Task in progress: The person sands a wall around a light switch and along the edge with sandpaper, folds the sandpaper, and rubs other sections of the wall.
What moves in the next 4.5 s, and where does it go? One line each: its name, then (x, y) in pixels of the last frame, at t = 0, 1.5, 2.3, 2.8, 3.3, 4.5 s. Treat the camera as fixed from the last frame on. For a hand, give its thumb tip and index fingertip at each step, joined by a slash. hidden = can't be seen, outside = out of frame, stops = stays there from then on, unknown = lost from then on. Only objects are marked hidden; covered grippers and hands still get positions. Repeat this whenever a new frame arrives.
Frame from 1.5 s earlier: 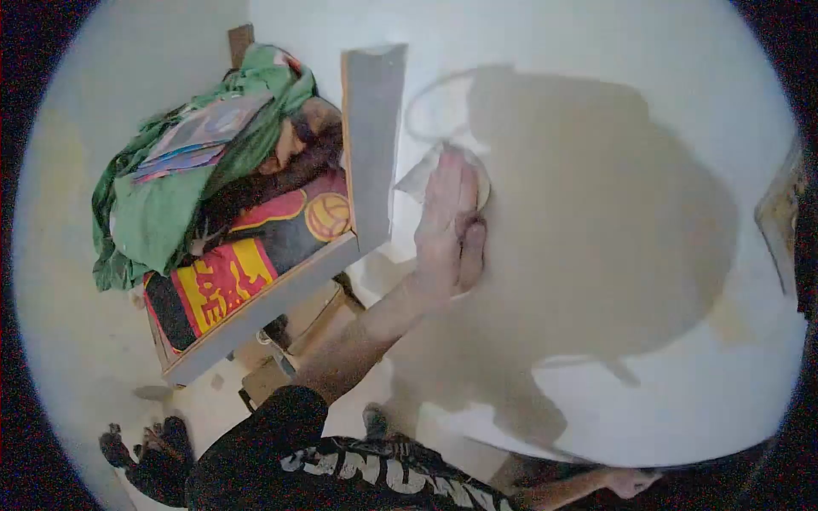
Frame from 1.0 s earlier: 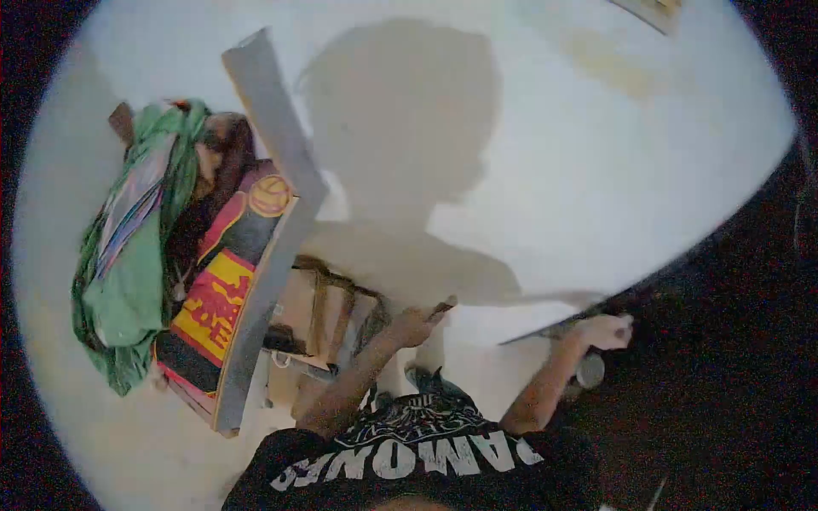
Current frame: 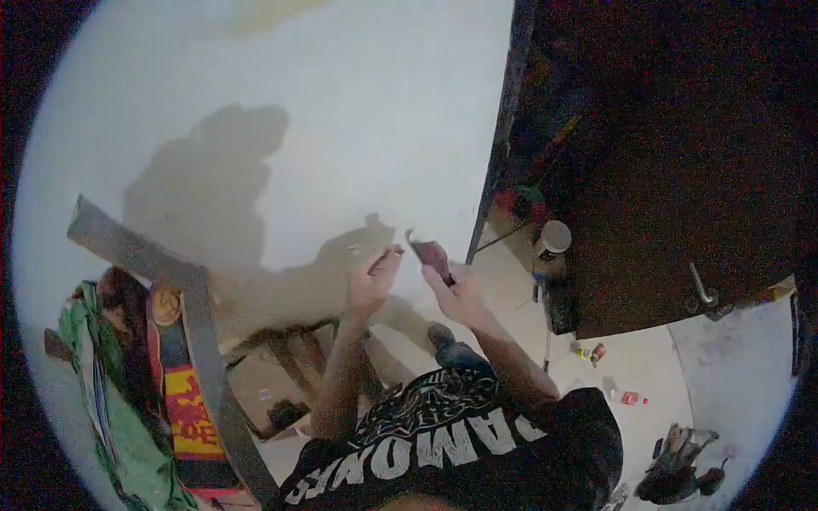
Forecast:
large folded sandpaper sheet: (431, 257) outside (475, 96) (464, 141) (479, 104) (413, 78)
small folded sandpaper piece: (385, 258) (308, 203) (315, 201) (330, 199) (348, 196) (230, 330)
left hand: (396, 257)/(392, 252) (316, 182)/(311, 185) (317, 175)/(309, 171) (325, 178)/(327, 177) (347, 184)/(346, 186) (213, 313)/(237, 304)
right hand: (428, 268)/(423, 252) (421, 17)/outside (446, 117)/(465, 83) (440, 159)/(452, 130) (447, 133)/(474, 96) (399, 117)/(411, 64)

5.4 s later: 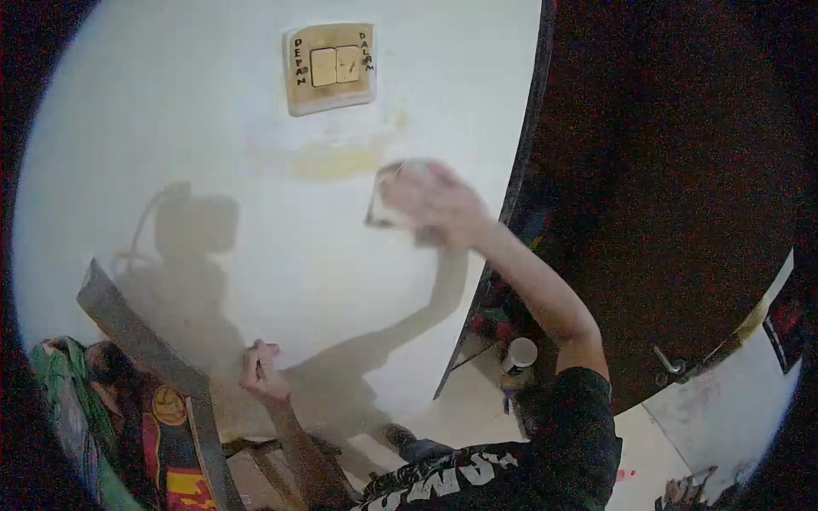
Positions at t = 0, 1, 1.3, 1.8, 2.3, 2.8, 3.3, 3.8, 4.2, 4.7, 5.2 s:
large folded sandpaper sheet: (399, 194) (409, 74) (408, 99) (425, 128) (475, 79) (467, 125) (510, 46) (495, 68) (503, 19) (446, 55) (401, 28)
small folded sandpaper piece: (261, 363) (264, 346) (260, 349) (268, 354) (272, 347) (297, 348) (315, 349) (327, 357) (355, 346) (332, 330) (337, 332)
left hand: (258, 349)/(268, 347) (259, 333)/(274, 336) (254, 336)/(268, 339) (257, 345)/(273, 344) (261, 340)/(279, 343) (301, 340)/(308, 341) (321, 346)/(326, 345) (328, 347)/(338, 349) (355, 337)/(363, 339) (335, 322)/(342, 324) (333, 324)/(343, 326)
right hand: (426, 213)/(401, 178) (418, 107)/(397, 77) (424, 121)/(408, 92) (439, 145)/(438, 115) (466, 97)/(490, 68) (458, 151)/(480, 120) (491, 73)/(516, 39) (479, 98)/(500, 65) (491, 47)/(508, 14) (447, 80)/(458, 48) (403, 67)/(411, 30)

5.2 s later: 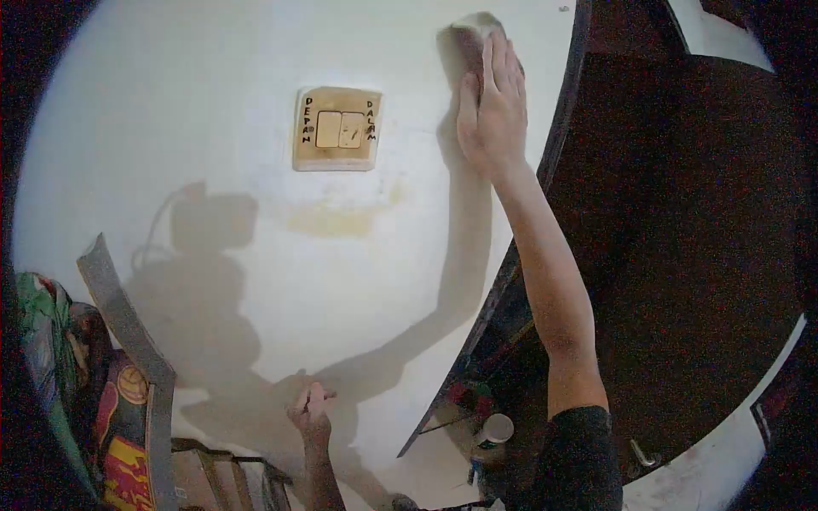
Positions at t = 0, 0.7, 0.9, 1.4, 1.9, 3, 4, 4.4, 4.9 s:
large folded sandpaper sheet: (477, 42) (441, 106) (419, 123) (396, 266) (437, 211) (405, 305) outside outside (441, 510)
small folded sandpaper piece: (317, 396) (321, 412) (322, 410) (310, 419) (316, 421) (290, 419) outside hidden hidden
left hand: (314, 386)/(326, 391) (320, 402)/(332, 405) (321, 398)/(333, 400) (308, 413)/(317, 418) (312, 408)/(325, 414) (290, 405)/(300, 411) outside outside outside
right hand: (468, 93)/(488, 47) (459, 144)/(457, 97) (438, 174)/(427, 131) (427, 290)/(394, 259) (458, 247)/(440, 207) (410, 321)/(409, 295) outside outside outside

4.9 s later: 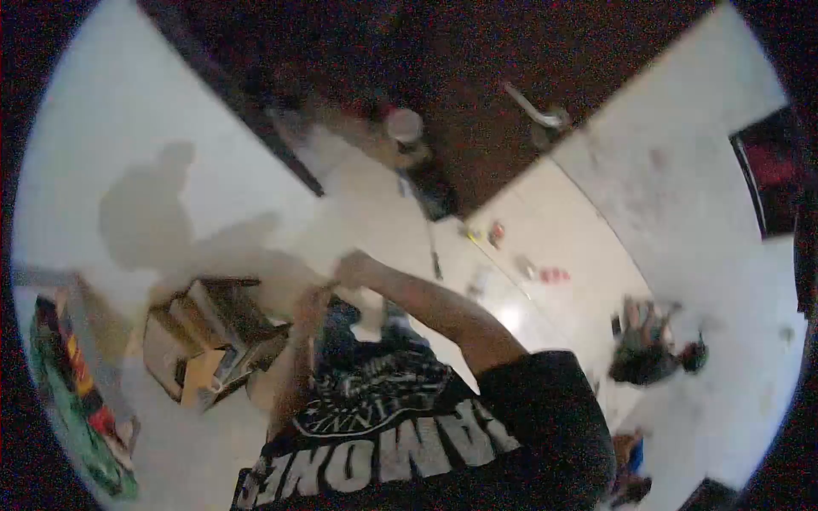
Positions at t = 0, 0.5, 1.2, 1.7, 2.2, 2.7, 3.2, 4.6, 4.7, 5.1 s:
large folded sandpaper sheet: (338, 268) (297, 211) (300, 223) (335, 249) (299, 251) (162, 184) (46, 180) hidden hidden hidden
small folded sandpaper piece: hidden hidden (280, 256) (312, 268) (272, 260) (167, 271) (162, 293) (159, 291) (160, 291) (173, 297)
left hand: (327, 293)/(322, 294) (267, 268)/(275, 264) (288, 263)/(279, 258) (325, 263)/(318, 263) (285, 256)/(281, 254) (166, 261)/(168, 257) (159, 288)/(162, 285) (154, 287)/(160, 282) (156, 285)/(161, 281) (170, 292)/(172, 290)
right hand: (337, 285)/(347, 278) (281, 250)/(288, 241) (300, 255)/(294, 246) (341, 278)/(329, 258) (286, 268)/(284, 253) (168, 193)/(153, 173) (55, 188)/(39, 191) unknown

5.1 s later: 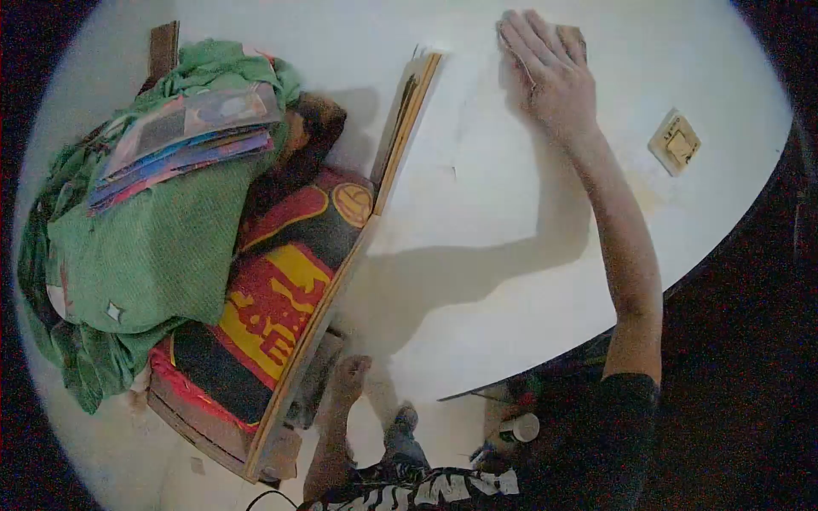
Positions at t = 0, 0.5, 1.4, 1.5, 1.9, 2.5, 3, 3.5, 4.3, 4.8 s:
large folded sandpaper sheet: (543, 54) (459, 137) (420, 213) (420, 233) (416, 239) (456, 139) (446, 141) (465, 128) (447, 161) (512, 77)
small folded sandpaper piece: (358, 367) (364, 367) (361, 374) (365, 376) (359, 379) (360, 383) (361, 388) (360, 391) (348, 382) (369, 384)
left hand: (365, 363)/(362, 359) (372, 367)/(372, 363) (373, 370)/(371, 367) (377, 372)/(375, 370) (369, 376)/(370, 373) (370, 381)/(364, 378) (372, 384)/(370, 381) (369, 385)/(367, 383) (360, 377)/(355, 376) (379, 382)/(373, 378)
right hand: (521, 59)/(505, 28) (448, 157)/(437, 144) (417, 214)/(404, 197) (419, 247)/(404, 234) (418, 249)/(403, 237) (441, 166)/(431, 141) (438, 165)/(425, 149) (450, 162)/(441, 137) (431, 190)/(424, 166) (491, 109)/(481, 77)

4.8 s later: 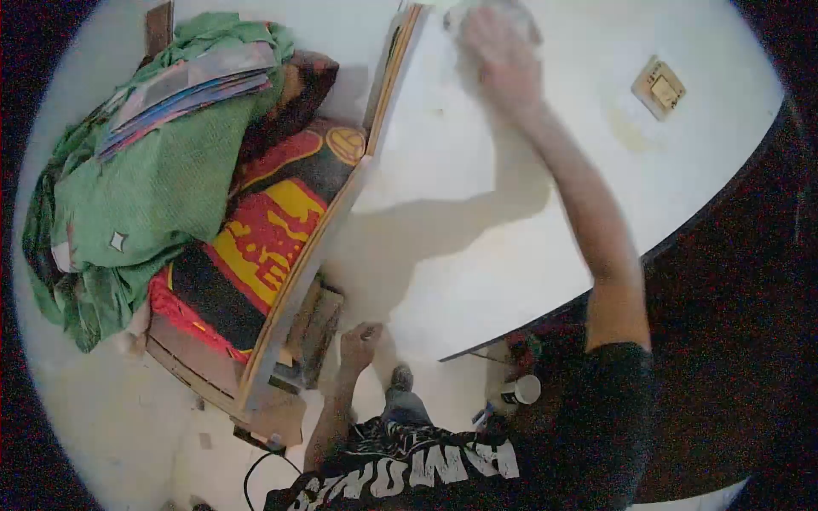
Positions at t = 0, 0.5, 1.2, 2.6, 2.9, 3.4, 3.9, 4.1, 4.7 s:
large folded sandpaper sheet: (493, 22) (463, 54) (490, 2) (371, 423) (397, 451) (437, 489) (467, 503) (465, 490) (401, 342)
small folded sandpaper piece: (368, 332) (347, 329) (354, 339) (327, 434) (396, 483) (430, 488) (459, 490) (473, 463) (520, 337)
left hand: (378, 329)/(373, 326) (359, 324)/(353, 324) (366, 333)/(364, 334) (339, 427)/(334, 423) (415, 482)/(402, 476) (423, 491)/(409, 483) (478, 497)/(461, 492) (473, 489)/(457, 486) (408, 354)/(398, 337)
right hand: (475, 52)/(464, 22) (453, 87)/(442, 61) (478, 37)/(466, 4) (363, 392)/(356, 380) (386, 488)/(376, 481) (439, 495)/(439, 490) (479, 497)/(473, 492) (479, 486)/(474, 482) (509, 338)/(513, 329)

